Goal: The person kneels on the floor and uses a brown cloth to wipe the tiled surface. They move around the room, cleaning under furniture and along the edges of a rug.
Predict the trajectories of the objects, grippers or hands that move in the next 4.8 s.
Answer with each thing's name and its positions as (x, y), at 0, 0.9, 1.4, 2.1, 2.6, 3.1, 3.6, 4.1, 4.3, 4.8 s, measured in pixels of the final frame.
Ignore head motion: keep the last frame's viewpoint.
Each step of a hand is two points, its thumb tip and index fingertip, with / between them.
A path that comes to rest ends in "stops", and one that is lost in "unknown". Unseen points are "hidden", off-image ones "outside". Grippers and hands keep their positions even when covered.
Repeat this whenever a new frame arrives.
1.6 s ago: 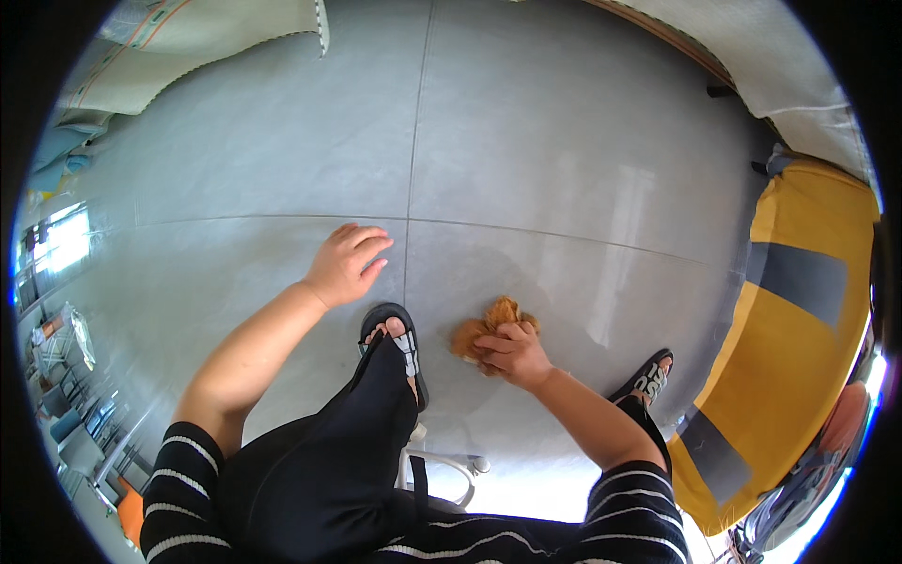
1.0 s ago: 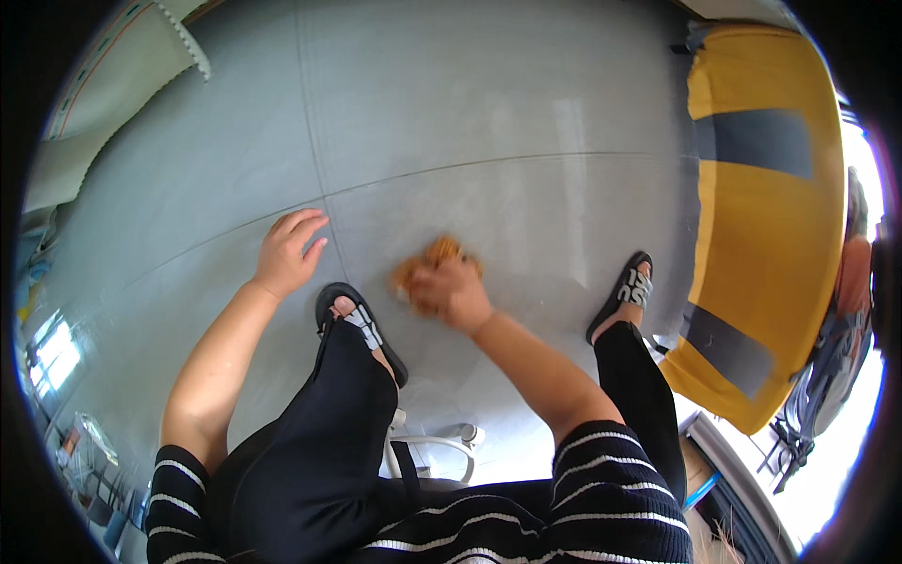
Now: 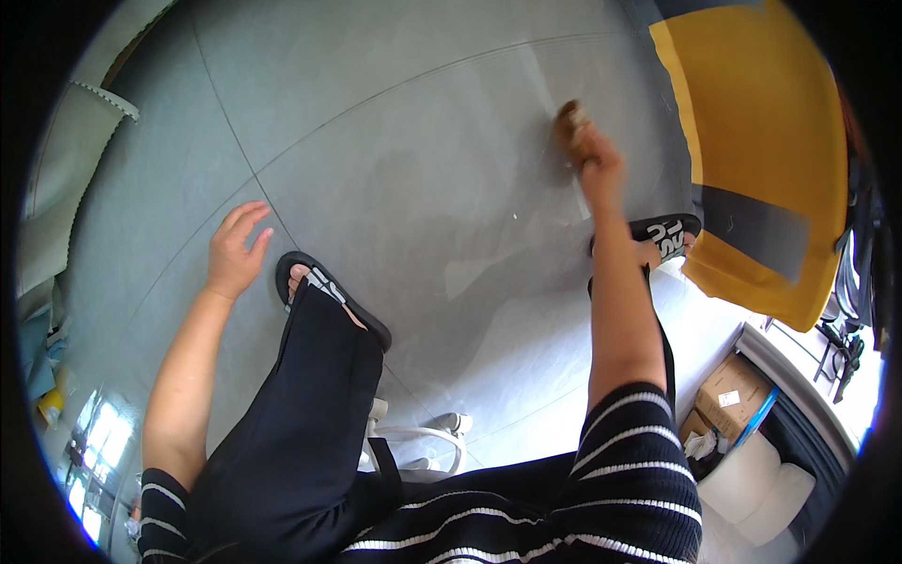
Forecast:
brown cloth: (572, 130) (523, 149) (600, 176) (599, 234) (645, 318) (579, 252) (656, 236) (555, 248) (646, 204) (552, 154)
left hand: (268, 227)/(268, 206) (284, 220)/(283, 199) (292, 211)/(293, 188) (321, 147)/(333, 110) (494, 238)/(485, 140) (498, 243)/(490, 141) (496, 248)/(486, 147) stops
right hand: (586, 163)/(577, 145) (518, 180)/(512, 159) (588, 192)/(585, 158) (614, 241)/(596, 226) (652, 330)/(663, 312) (558, 262)/(569, 245) (650, 230)/(665, 231) (556, 253)/(550, 237) (636, 215)/(647, 206) (551, 180)/(546, 149)

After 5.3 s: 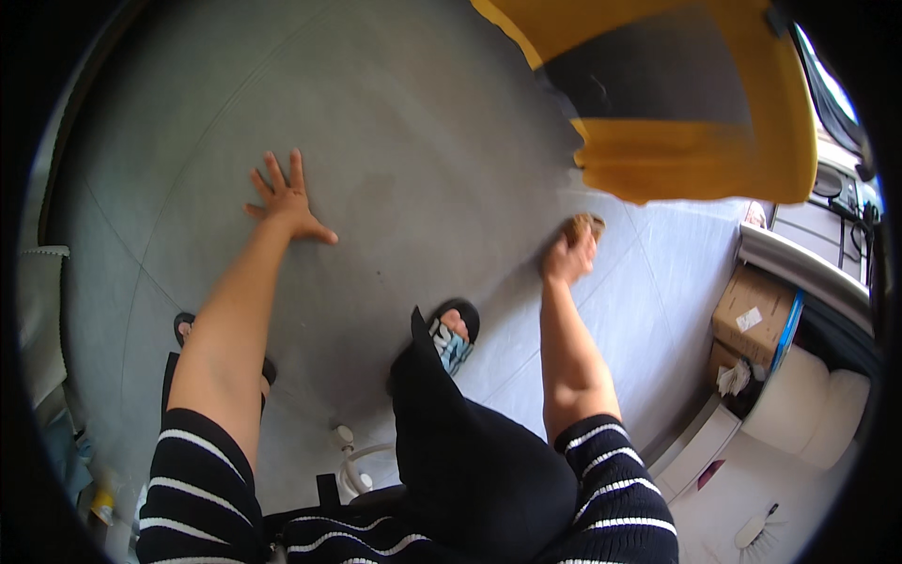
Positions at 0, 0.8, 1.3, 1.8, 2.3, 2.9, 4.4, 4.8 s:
brown cloth: (582, 231) (600, 289) (531, 219) (294, 294) (450, 241) (229, 354) (230, 344) (457, 150)
left hand: (325, 243)/(287, 154) (309, 318)/(297, 264) (252, 375)/(247, 312) (186, 426)/(167, 389) (199, 420)/(185, 397) (202, 392)/(189, 368) (195, 353)/(167, 329) (197, 358)/(167, 334)
right hand: (555, 236)/(570, 218) (581, 292)/(595, 277) (516, 247)/(522, 230) (319, 301)/(294, 285) (434, 229)/(428, 208) (252, 359)/(229, 350) (257, 353)/(242, 346) (427, 147)/(427, 129)

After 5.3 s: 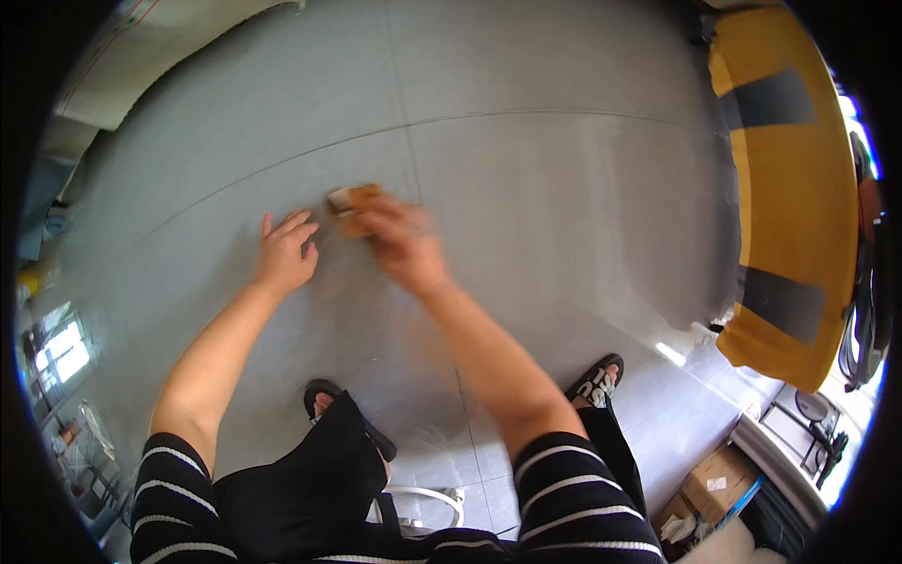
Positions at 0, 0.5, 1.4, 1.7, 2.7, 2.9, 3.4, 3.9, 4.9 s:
brown cloth: (359, 210) (432, 234) (339, 293) (529, 364) (538, 309) (382, 312) (561, 428) (504, 452) (459, 290)
left hand: (309, 251)/(311, 235) (300, 261)/(305, 234) (256, 268)/(253, 240) (256, 281)/(252, 253) (262, 296)/(262, 266) (286, 294)/(288, 263) (233, 354)/(233, 321) (327, 408)/(359, 390) (344, 395)/(359, 370)
right hand: (394, 237)/(377, 215) (425, 273)/(429, 256) (349, 317)/(347, 280) (512, 371)/(528, 354) (495, 321)/(505, 299) (378, 345)/(365, 333) (578, 426)/(573, 387) (473, 457)/(497, 450) (440, 332)/(445, 301)

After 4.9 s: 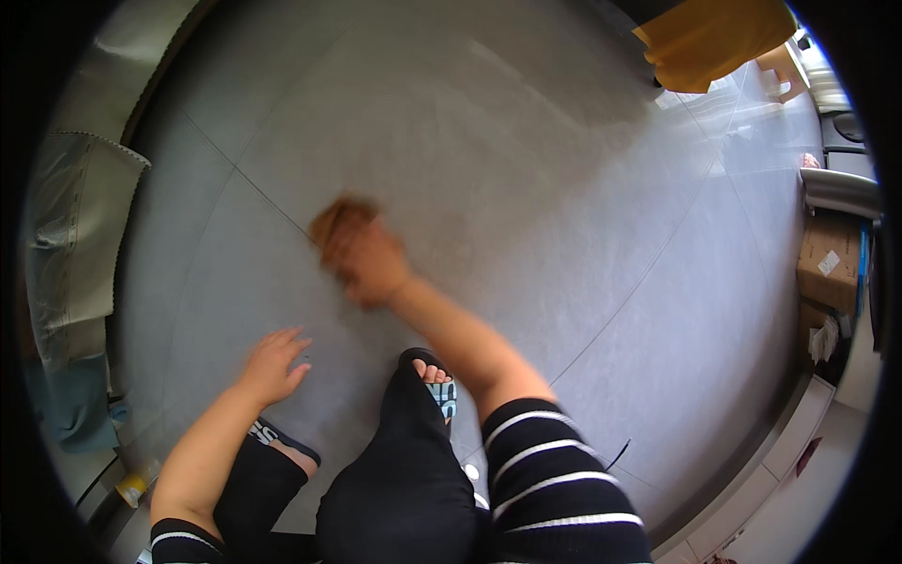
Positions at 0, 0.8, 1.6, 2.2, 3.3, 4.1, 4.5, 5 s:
brown cloth: (345, 233) (326, 224) (194, 271) (245, 201) (285, 255) (234, 380) (419, 290) (246, 358)
left hand: (303, 370)/(305, 343) (205, 421)/(195, 405) (212, 420)/(207, 410) (202, 422)/(196, 414) (224, 440)/(218, 432) (219, 423)/(213, 415) stops
right hand: (358, 276)/(342, 249) (334, 257)/(317, 231) (205, 294)/(194, 282) (253, 227)/(241, 204) (292, 288)/(280, 258) (246, 383)/(235, 380) (409, 314)/(401, 304) (262, 358)/(254, 354)

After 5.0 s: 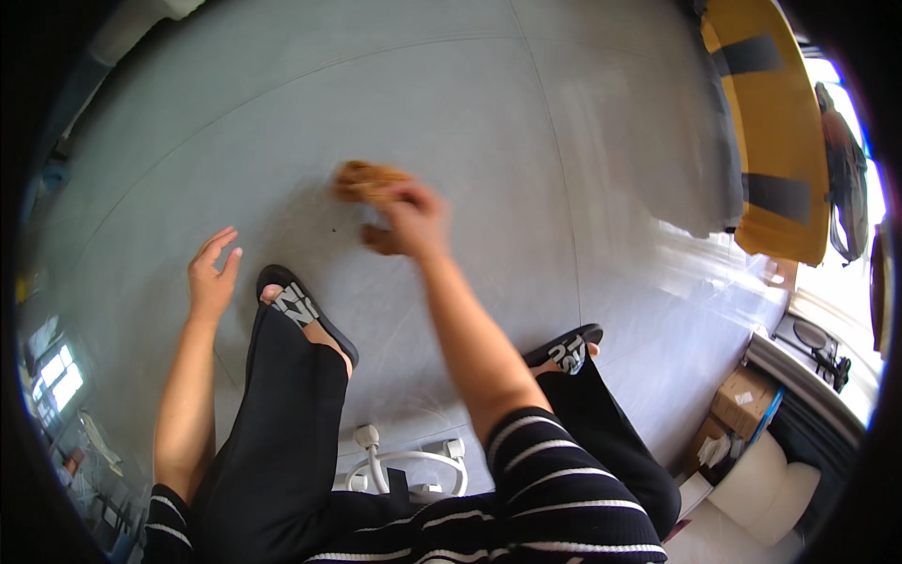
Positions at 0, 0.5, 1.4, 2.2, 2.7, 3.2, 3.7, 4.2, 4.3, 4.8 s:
brown cloth: (372, 193) (564, 147) (535, 198) (490, 147) (551, 294) (305, 166) (408, 174) (235, 305) (284, 321) (190, 109)
left hand: (235, 249)/(234, 232) (213, 262)/(212, 246) (218, 269)/(214, 254) (182, 339)/(175, 320) (180, 380)/(173, 366) (187, 368)/(182, 355) (201, 345)/(192, 325) (196, 327)/(172, 295) (200, 327)/(172, 293) (203, 323)/(174, 291)
right hand: (397, 207)/(392, 197) (541, 166)/(550, 140) (522, 217)/(529, 188) (497, 147)/(496, 102) (564, 296)/(567, 294) (325, 190)/(315, 176) (408, 199)/(407, 181) (251, 313)/(234, 316) (299, 325)/(276, 327) (196, 120)/(188, 112)

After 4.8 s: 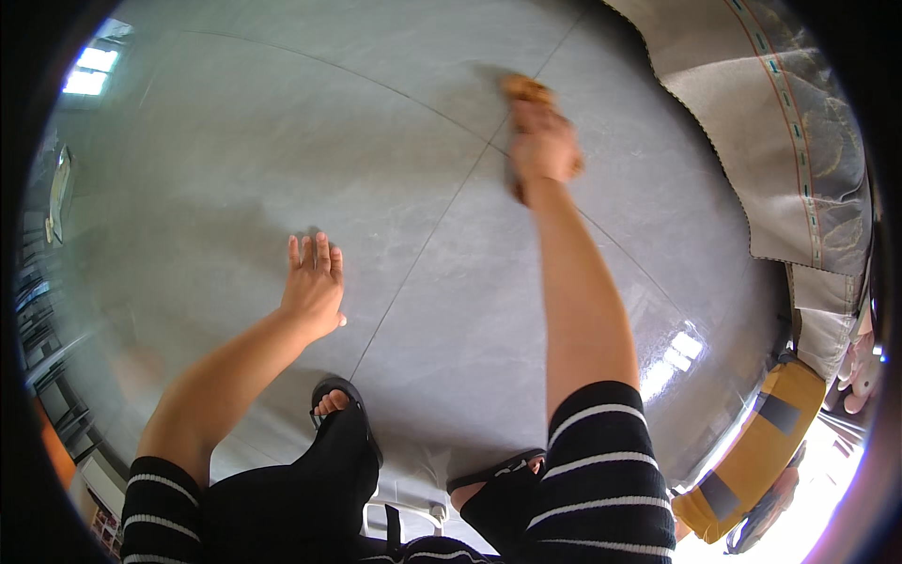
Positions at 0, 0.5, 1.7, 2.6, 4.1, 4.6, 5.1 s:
brown cloth: (537, 124) (491, 251) (531, 121) (518, 158) (501, 227) (508, 165) (562, 124)
right hand: (533, 144)/(530, 120) (497, 271)/(481, 243) (520, 134)/(519, 105) (511, 170)/(512, 133) (505, 216)/(492, 203) (491, 138)/(498, 128) (531, 114)/(530, 113)

